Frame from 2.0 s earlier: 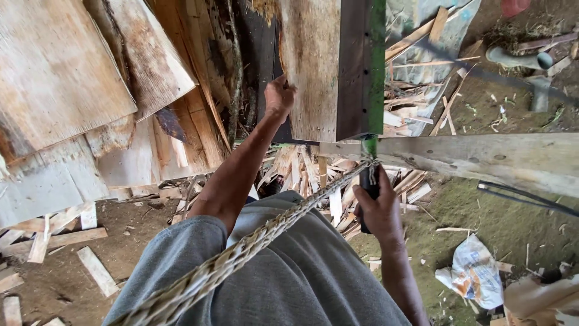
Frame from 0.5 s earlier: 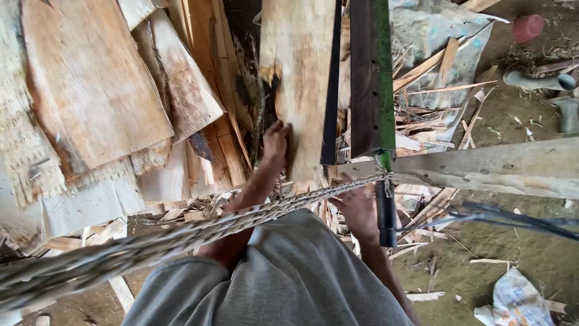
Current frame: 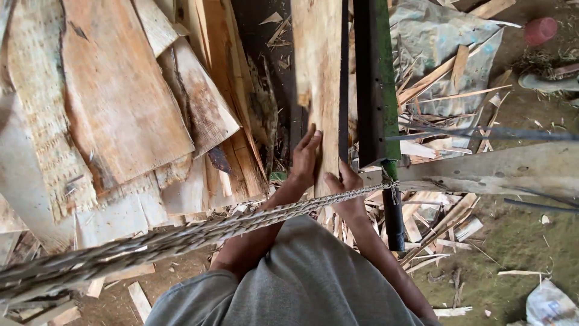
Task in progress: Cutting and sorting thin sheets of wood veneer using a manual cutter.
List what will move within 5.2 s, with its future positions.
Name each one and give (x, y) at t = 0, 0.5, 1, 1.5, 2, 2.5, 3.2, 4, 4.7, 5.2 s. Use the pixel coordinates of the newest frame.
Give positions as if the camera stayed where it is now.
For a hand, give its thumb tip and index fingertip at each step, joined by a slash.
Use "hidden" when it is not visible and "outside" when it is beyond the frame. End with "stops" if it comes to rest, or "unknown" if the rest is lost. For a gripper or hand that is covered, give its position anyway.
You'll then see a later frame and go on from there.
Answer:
green cutter blade lever with black handle: (378, 95) (378, 95) (378, 95) (378, 95) (378, 95) (378, 95) (378, 95) (378, 95) (415, 85) (393, 91)
pale veneer sheet with notched edge: (319, 91) (305, 103) (297, 111) (303, 110) (307, 85) (269, 88) outside hidden hidden hidden
left hand: (317, 134)/(316, 128) (292, 133)/(293, 134) (289, 145)/(278, 128) (291, 135)/(288, 122) (291, 134)/(287, 119) (260, 149)/(257, 139) outside (251, 189)/(247, 177) (446, 257)/(457, 232) unknown
right hand: (326, 175)/(330, 159) (296, 199)/(304, 174) (359, 189)/(355, 188) (315, 181)/(314, 167) (313, 192)/(312, 176) (304, 200)/(301, 184) (122, 224)/(110, 197) (266, 231)/(261, 222) (351, 176)/(346, 172) (333, 137)/(334, 133)

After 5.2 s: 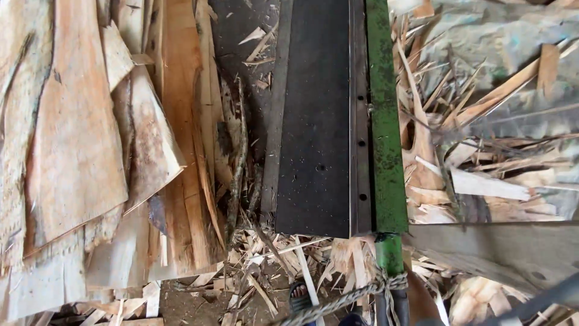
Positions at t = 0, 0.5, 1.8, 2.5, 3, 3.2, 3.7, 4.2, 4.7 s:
green cutter blade lever with black handle: (370, 138) (361, 142) (324, 141) (338, 149) (330, 164) (340, 165) (345, 154) (327, 157) (325, 177)
narrow pale veneer strip: hidden hidden (286, 116) (326, 114) (326, 125) (326, 128) (318, 123) (265, 146) (207, 177)
right hand: (343, 187)/(344, 181) (381, 200)/(385, 194) (346, 249)/(362, 213) outside/(398, 305) outside/(392, 294) outside/(411, 304) (352, 316)/(376, 287) outside/(402, 302) outside/(398, 301)

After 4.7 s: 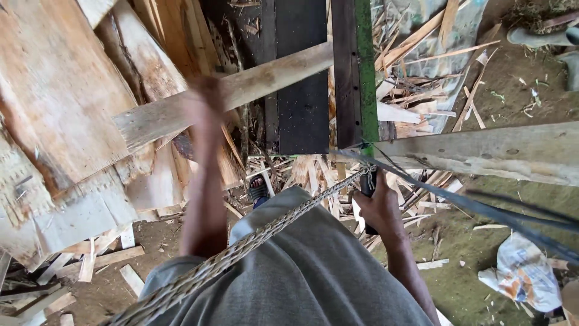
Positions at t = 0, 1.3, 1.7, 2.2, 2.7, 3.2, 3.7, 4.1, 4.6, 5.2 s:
green cutter blade lever with black handle: (356, 81) (361, 85) (344, 85) (363, 94) (363, 94) (363, 94) (363, 94) (363, 94) (363, 94) (352, 86)
narrow pale veneer strip: (231, 92) (200, 70) (174, 73) (245, 85) (259, 90) (278, 107) (287, 107) (289, 104) (294, 81) (307, 64)
left hand: (217, 78)/(222, 84) (235, 76)/(238, 69) (225, 73)/(202, 65) (246, 92)/(250, 90) (260, 94)/(264, 90) (255, 95)/(269, 102) (285, 142)/(280, 135) (293, 139)/(288, 136) (302, 122)/(293, 110) (300, 98)/(295, 63)
right hand: (356, 192)/(375, 167) (365, 190)/(370, 178) (343, 187)/(356, 180) (308, 205)/(311, 166) (293, 171)/(296, 155) (290, 180)/(296, 171) (299, 165)/(301, 160) (306, 169)/(302, 167) (344, 168)/(341, 162) (350, 187)/(367, 166)

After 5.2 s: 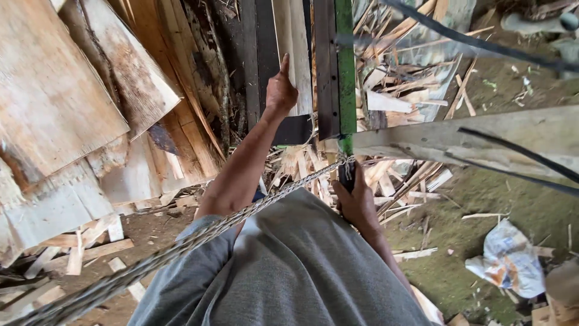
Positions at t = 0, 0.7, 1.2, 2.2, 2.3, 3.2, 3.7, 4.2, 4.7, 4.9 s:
green cutter blade lever with black handle: (336, 77) (338, 81) (338, 86) (336, 60) (339, 58) (301, 49) stops
narrow pale veneer strip: (294, 54) (302, 57) (306, 64) (271, 50) (265, 48) (237, 92) (207, 75) (148, 120) (39, 173) outside
left hand: (287, 90)/(281, 53) (288, 78)/(291, 42) (289, 75)/(294, 42) (268, 125)/(263, 83) (265, 131)/(247, 86) (241, 144)/(242, 129) (222, 136)/(223, 127) (205, 165)/(206, 158) (132, 226)/(129, 204) outside
right hand: (335, 182)/(353, 160) (335, 180)/(349, 163) (337, 181)/(349, 166) (337, 183)/(351, 176) (339, 185)/(352, 178) (279, 130)/(282, 90) (265, 145)/(260, 119) (225, 176)/(223, 164) (160, 206)/(157, 195) (43, 241)/(35, 224)

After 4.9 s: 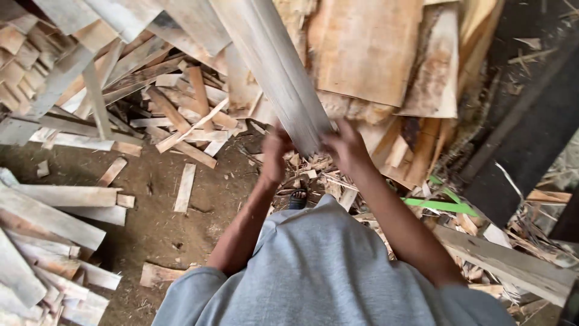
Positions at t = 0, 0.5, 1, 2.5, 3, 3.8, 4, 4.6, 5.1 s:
ragged yellowish veneer sheet: (294, 23) (294, 23) (294, 23) (285, 27) outside (240, 7) (235, 8) (237, 8) outside
wide orange veneer sheet: (366, 50) (366, 50) (366, 50) (366, 50) (366, 50) (366, 50) (366, 50) (344, 34) (380, 21)
left hand: (279, 134)/(285, 118) (284, 137)/(283, 126) (363, 133)/(362, 113) (287, 69)/(291, 68) (267, 51)/(270, 61) (238, 69)/(234, 67) (211, 58)/(215, 63) (202, 65)/(216, 81) (218, 62)/(221, 82)
right hand: (322, 136)/(321, 120) (293, 137)/(291, 130) (399, 179)/(404, 171) (332, 82)/(333, 78) (291, 33)/(291, 35) (238, 43)/(240, 16) (248, 49)/(248, 30) (274, 47)/(271, 49) outside/(359, 5)

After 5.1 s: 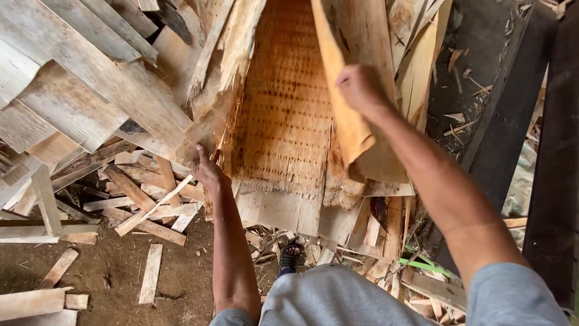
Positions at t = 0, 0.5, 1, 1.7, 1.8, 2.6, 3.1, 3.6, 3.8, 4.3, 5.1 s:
ragged yellowish veneer sheet: (222, 77) (212, 80) (283, 77) (290, 84) (290, 84) hidden hidden hidden hidden hidden hidden
wide orange veneer sheet: (357, 91) (425, 83) (421, 103) (417, 111) (416, 123) (273, 112) (286, 119) stops
speckled tan veneer sheet: hidden hidden hidden hidden hidden (370, 97) (368, 104) (482, 130) (424, 166) (493, 202) (492, 216)
left hand: (196, 144)/(200, 160) (178, 142)/(189, 142) (269, 159)/(227, 170) (326, 153)/(327, 150) (320, 159)/(325, 154) (194, 197)/(192, 182) (255, 171)/(247, 157) (363, 148)/(370, 141) (387, 118)/(398, 121) (522, 145)/(521, 142) (415, 237)/(420, 215)
right hand: (346, 81)/(339, 85) (513, 39)/(519, 16) (487, 168)/(491, 155) (444, 158)/(452, 136) (448, 155)/(454, 131) (340, 155)/(349, 134) (367, 157)/(369, 138) (519, 214)/(506, 224) (450, 276)/(454, 268) (472, 300)/(484, 275) (429, 300)/(455, 279)

